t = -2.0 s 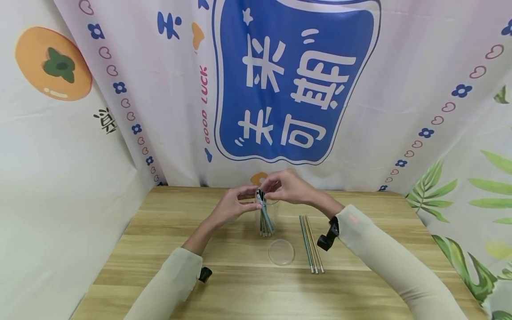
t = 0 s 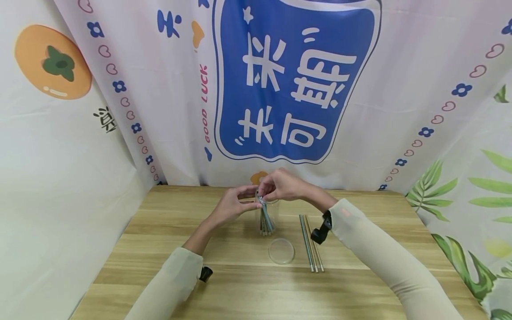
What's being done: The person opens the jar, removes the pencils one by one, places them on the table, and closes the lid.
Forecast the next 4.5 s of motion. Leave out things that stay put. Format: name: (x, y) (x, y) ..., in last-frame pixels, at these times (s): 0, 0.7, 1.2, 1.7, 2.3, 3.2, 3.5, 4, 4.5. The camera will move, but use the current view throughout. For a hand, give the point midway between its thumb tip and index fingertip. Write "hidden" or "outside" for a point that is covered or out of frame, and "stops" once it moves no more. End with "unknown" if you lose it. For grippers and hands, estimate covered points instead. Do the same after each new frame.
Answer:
light blue pencil: (266, 212) (267, 213) (267, 210) (267, 207) (270, 197) (281, 177) (287, 172) (301, 169) (316, 174)
right hand: (255, 200) (255, 200) (256, 194) (257, 188) (265, 178) (285, 156) (293, 152) (309, 145) (322, 149)

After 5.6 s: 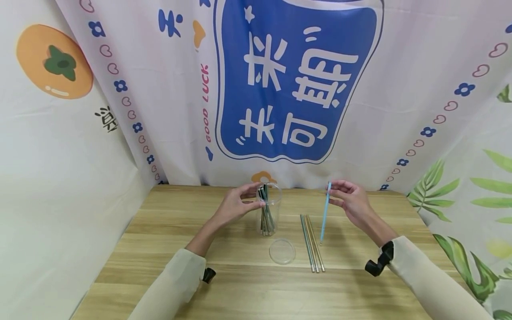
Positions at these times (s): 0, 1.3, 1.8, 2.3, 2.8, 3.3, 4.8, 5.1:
light blue pencil: (326, 212) (322, 238) stops
right hand: (321, 186) (310, 211) (309, 214) (308, 215) (307, 218) (306, 219) (287, 189) (278, 187)

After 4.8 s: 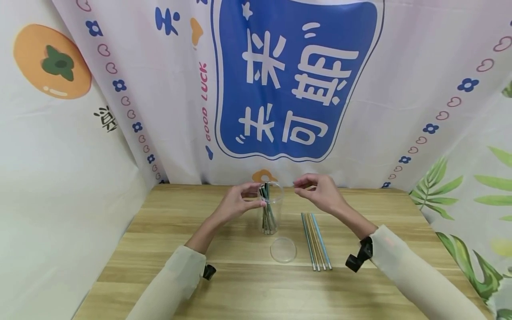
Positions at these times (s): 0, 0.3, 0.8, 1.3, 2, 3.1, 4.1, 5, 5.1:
right hand: (287, 188) (278, 186) (266, 183) (262, 188) (259, 191) stops

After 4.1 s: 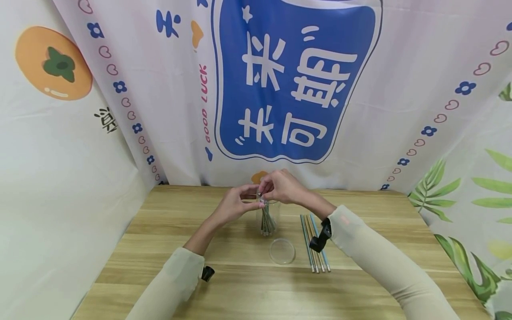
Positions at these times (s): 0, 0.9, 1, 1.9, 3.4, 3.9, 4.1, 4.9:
black pencil: (266, 213) (266, 212) (266, 211) (269, 200) (289, 171) (301, 163) (308, 169) (324, 203)
right hand: (255, 197) (255, 196) (255, 195) (264, 180) (297, 149) (312, 141) (316, 141) (318, 170)

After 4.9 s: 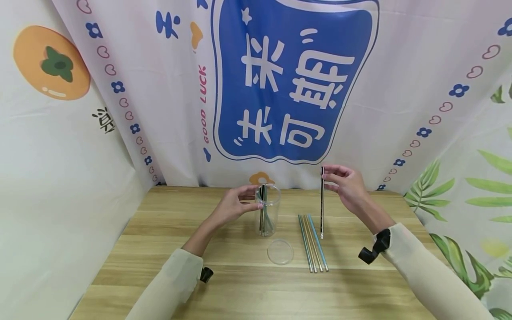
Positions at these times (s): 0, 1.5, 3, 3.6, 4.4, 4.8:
black pencil: (322, 203) (327, 235) (324, 240) stops
right hand: (316, 171) (317, 207) (309, 216) (308, 218) (306, 214) (300, 205)

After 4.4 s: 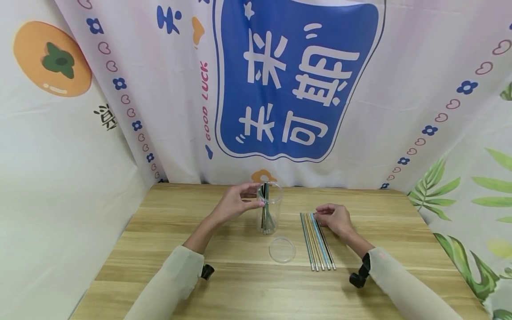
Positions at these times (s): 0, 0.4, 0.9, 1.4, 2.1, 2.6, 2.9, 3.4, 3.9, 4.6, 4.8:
right hand: (309, 213) (303, 204) (297, 195) (284, 186) (264, 184) (257, 190) (256, 192) (255, 193) (253, 193) (254, 189) (256, 187)

